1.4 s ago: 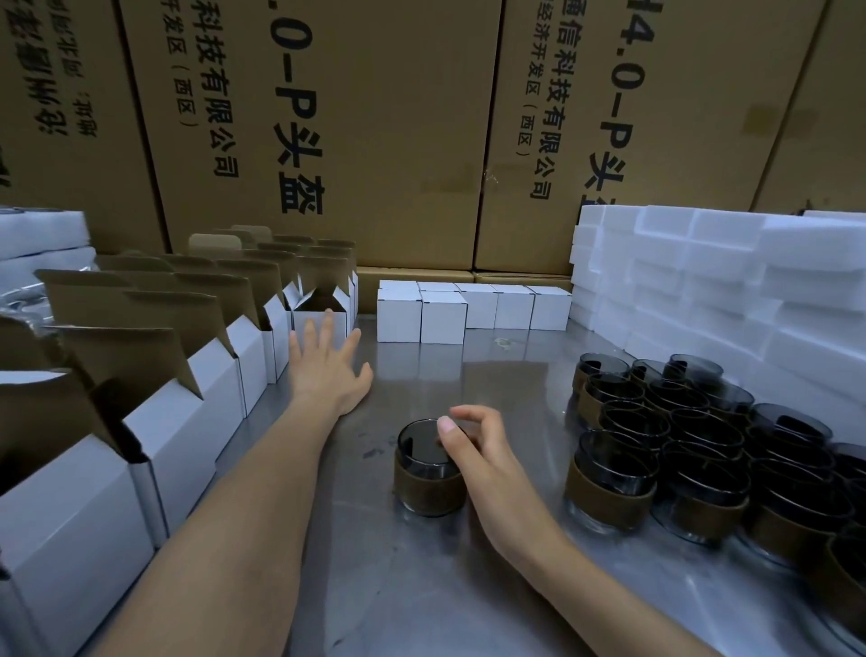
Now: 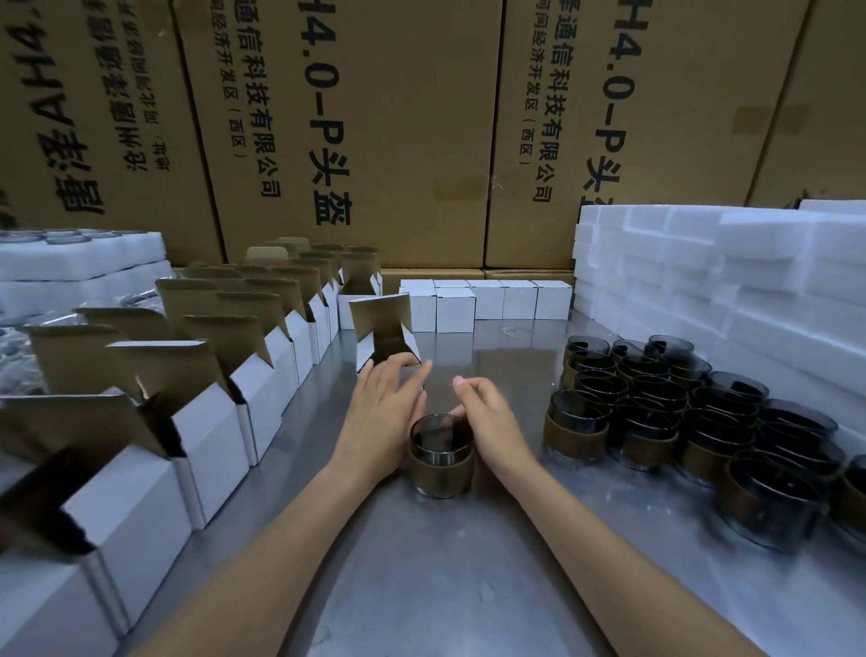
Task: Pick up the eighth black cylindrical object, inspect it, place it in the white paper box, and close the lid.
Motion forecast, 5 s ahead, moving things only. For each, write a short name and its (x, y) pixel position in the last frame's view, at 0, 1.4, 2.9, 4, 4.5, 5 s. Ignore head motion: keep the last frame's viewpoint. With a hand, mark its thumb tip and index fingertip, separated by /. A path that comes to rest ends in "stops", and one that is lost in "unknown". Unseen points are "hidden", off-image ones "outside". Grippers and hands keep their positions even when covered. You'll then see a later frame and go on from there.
black glass cup with brown sleeve: (441, 456) (441, 456) (419, 372) (449, 375) hidden hidden
small white paper box: (387, 351) (429, 397) (428, 414) (448, 401) (444, 411) (444, 408)
left hand: (420, 390)/(426, 358) (371, 373)/(354, 340) (449, 429)/(397, 348) (452, 409)/(419, 337) (413, 369)/(431, 365) (412, 375)/(415, 339)
right hand: (452, 376)/(448, 387) (480, 375)/(465, 386) (406, 340)/(410, 343) (456, 331)/(433, 312) (465, 350)/(441, 336) (481, 356)/(472, 332)

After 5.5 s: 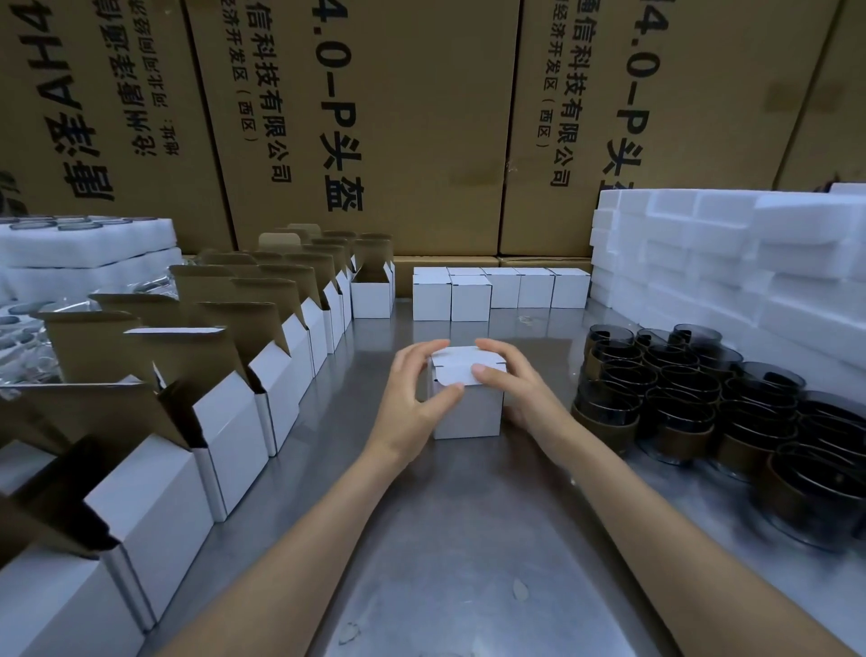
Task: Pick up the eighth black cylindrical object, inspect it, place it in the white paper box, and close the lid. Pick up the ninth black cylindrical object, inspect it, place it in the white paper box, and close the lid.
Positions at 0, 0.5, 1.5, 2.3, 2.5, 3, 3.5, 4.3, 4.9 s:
small white paper box: (467, 396) (467, 398) (490, 352) (514, 297) stops
black glass cup with brown sleeve: (609, 343) (609, 343) (609, 343) (609, 343) (609, 343) (609, 343) (609, 343) (609, 343) (549, 365)
left hand: (463, 384)/(455, 347) (457, 371)/(455, 354) (461, 391)/(463, 345) (429, 318)/(402, 291) (432, 316)/(407, 289) (437, 318)/(416, 293) (439, 321)/(416, 294) (432, 381)/(445, 371) (425, 373)/(435, 362)
right hand: (468, 367)/(465, 345) (469, 363)/(474, 345) (492, 362)/(520, 319) (496, 308)/(537, 284) (498, 306)/(533, 280) (494, 306)/(526, 282) (491, 308)/(520, 281) (522, 340)/(526, 335) (537, 335)/(542, 334)

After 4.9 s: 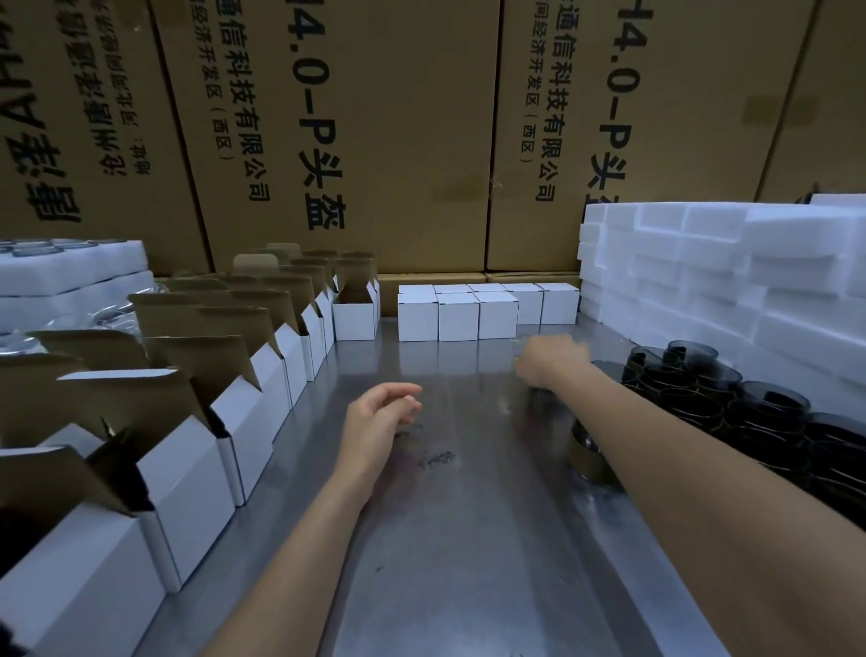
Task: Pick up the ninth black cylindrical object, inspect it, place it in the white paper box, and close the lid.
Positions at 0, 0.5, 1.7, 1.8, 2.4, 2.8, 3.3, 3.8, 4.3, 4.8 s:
black glass cup with brown sleeve: (541, 387) (419, 409) (433, 430) (435, 430) (447, 409) (440, 404) (449, 406) (461, 402) (455, 403) (449, 398)
left hand: (410, 404)/(421, 392) (418, 443)/(416, 397) (444, 464)/(422, 399) (443, 462)/(425, 399) (449, 411)/(437, 414) (452, 429)/(427, 400) (461, 445)/(429, 370) (470, 447)/(426, 365) (462, 442)/(435, 374) (457, 431)/(429, 374)
right hand: (529, 357)/(533, 356) (421, 426)/(398, 399) (440, 472)/(441, 407) (440, 471)/(444, 406) (477, 379)/(439, 406) (457, 397)/(436, 391) (460, 402)/(443, 386) (456, 423)/(445, 406) (465, 407)/(437, 414) (481, 382)/(440, 404)

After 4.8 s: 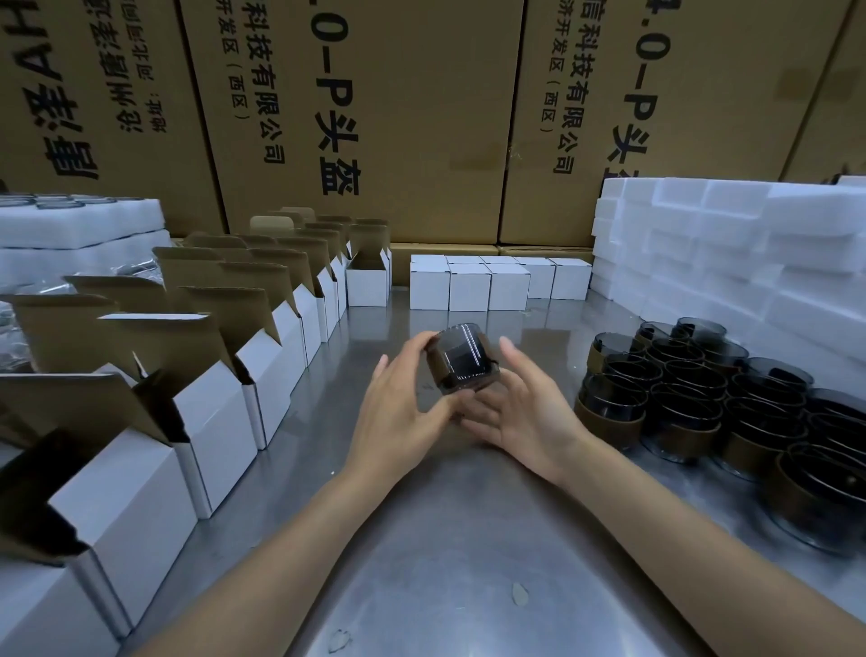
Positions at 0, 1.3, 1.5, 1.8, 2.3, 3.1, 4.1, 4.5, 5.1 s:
black glass cup with brown sleeve: (461, 358) (460, 371) (466, 382) (460, 393) (455, 414) stops
small white paper box: (368, 282) (368, 282) (368, 282) (368, 282) (368, 282) (368, 282) (383, 275) (403, 305) (409, 346)
left hand: (467, 389)/(443, 335) (445, 399)/(440, 340) (453, 413)/(452, 355) (446, 412)/(443, 362) (415, 369)/(434, 367) (401, 302)/(392, 294) (415, 304)/(404, 287) (424, 332)/(426, 311) (373, 331)/(351, 318)
right hand: (493, 343)/(452, 364) (445, 399)/(479, 347) (448, 415)/(475, 352) (444, 421)/(471, 360) (464, 368)/(472, 358) (455, 349)/(448, 358) (457, 349)/(450, 358) (466, 340)/(459, 346) (470, 352)/(468, 343)

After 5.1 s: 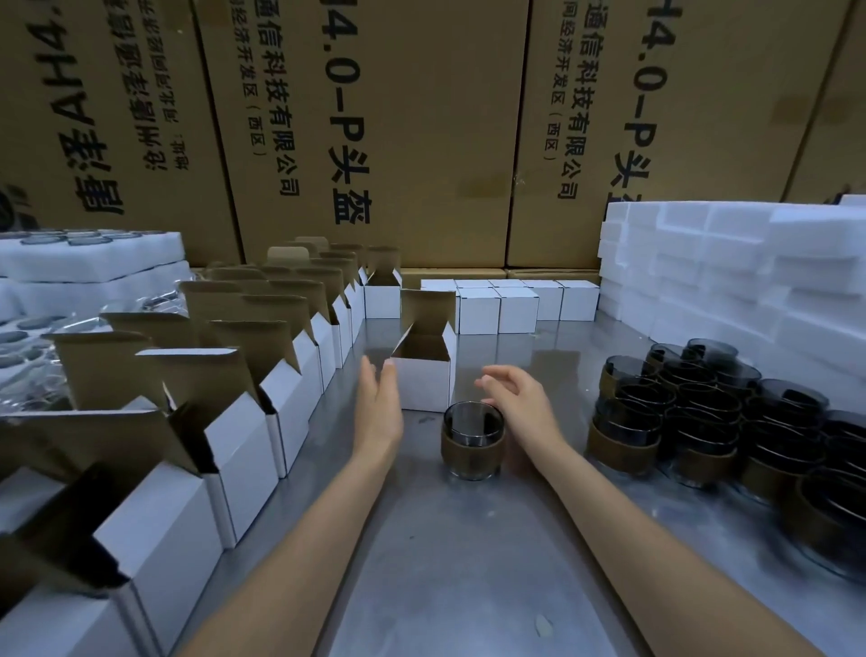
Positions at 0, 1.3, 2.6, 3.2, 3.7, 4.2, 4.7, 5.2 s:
black glass cup with brown sleeve: (474, 440) (474, 440) (474, 440) (466, 445) (442, 341) (441, 376) (450, 375) hidden
small white paper box: (424, 373) (455, 386) (449, 394) (446, 393) (453, 401) (451, 401) (454, 399) (457, 406)
left hand: (389, 359)/(367, 346) (397, 360)/(396, 348) (401, 359)/(425, 334) (404, 358)/(429, 333) (406, 358)/(429, 336) (409, 353)/(427, 327) (412, 342)/(412, 337) (438, 368)/(455, 362)
right hand: (483, 378)/(480, 368) (506, 367)/(489, 387) (498, 367)/(489, 382) (459, 459)/(464, 445) (453, 341)/(450, 333) (455, 356)/(445, 366) (476, 355)/(472, 341) (470, 369)/(466, 355)

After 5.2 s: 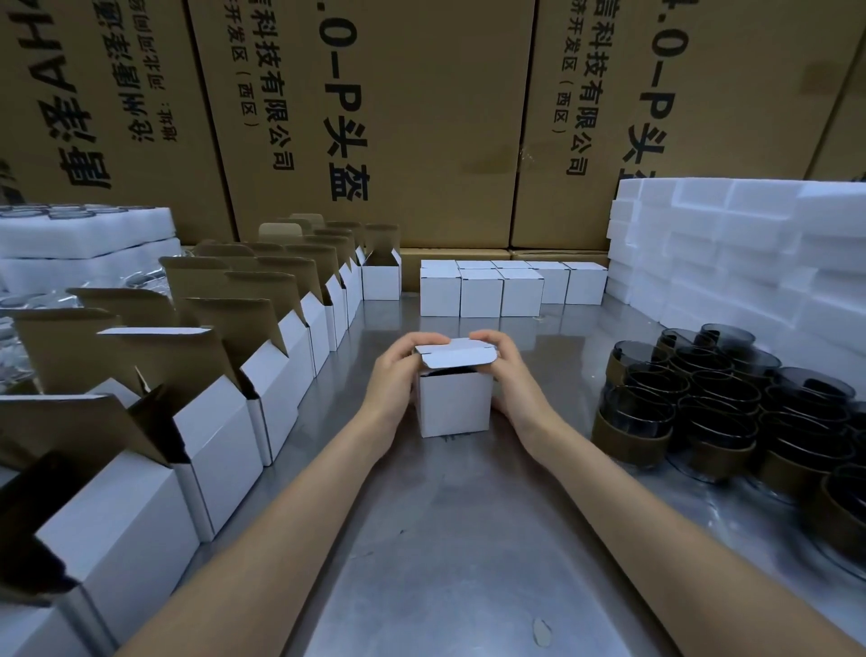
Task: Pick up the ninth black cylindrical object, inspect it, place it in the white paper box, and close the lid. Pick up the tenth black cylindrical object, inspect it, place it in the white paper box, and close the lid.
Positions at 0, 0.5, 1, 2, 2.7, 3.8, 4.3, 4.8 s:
small white paper box: (455, 392) (454, 394) (461, 397) (455, 376) (564, 305) (561, 290) stops
left hand: (435, 351)/(453, 345) (425, 356)/(451, 348) (460, 349)/(457, 346) (397, 326)/(434, 343) (435, 321)/(421, 302) (442, 314)/(432, 292) stops
right hand: (469, 353)/(465, 338) (459, 346)/(470, 337) (472, 339)/(474, 342) (431, 381)/(450, 353) (541, 307)/(568, 303) (552, 295)/(569, 279) (552, 303)/(569, 278) (544, 308)/(566, 297)

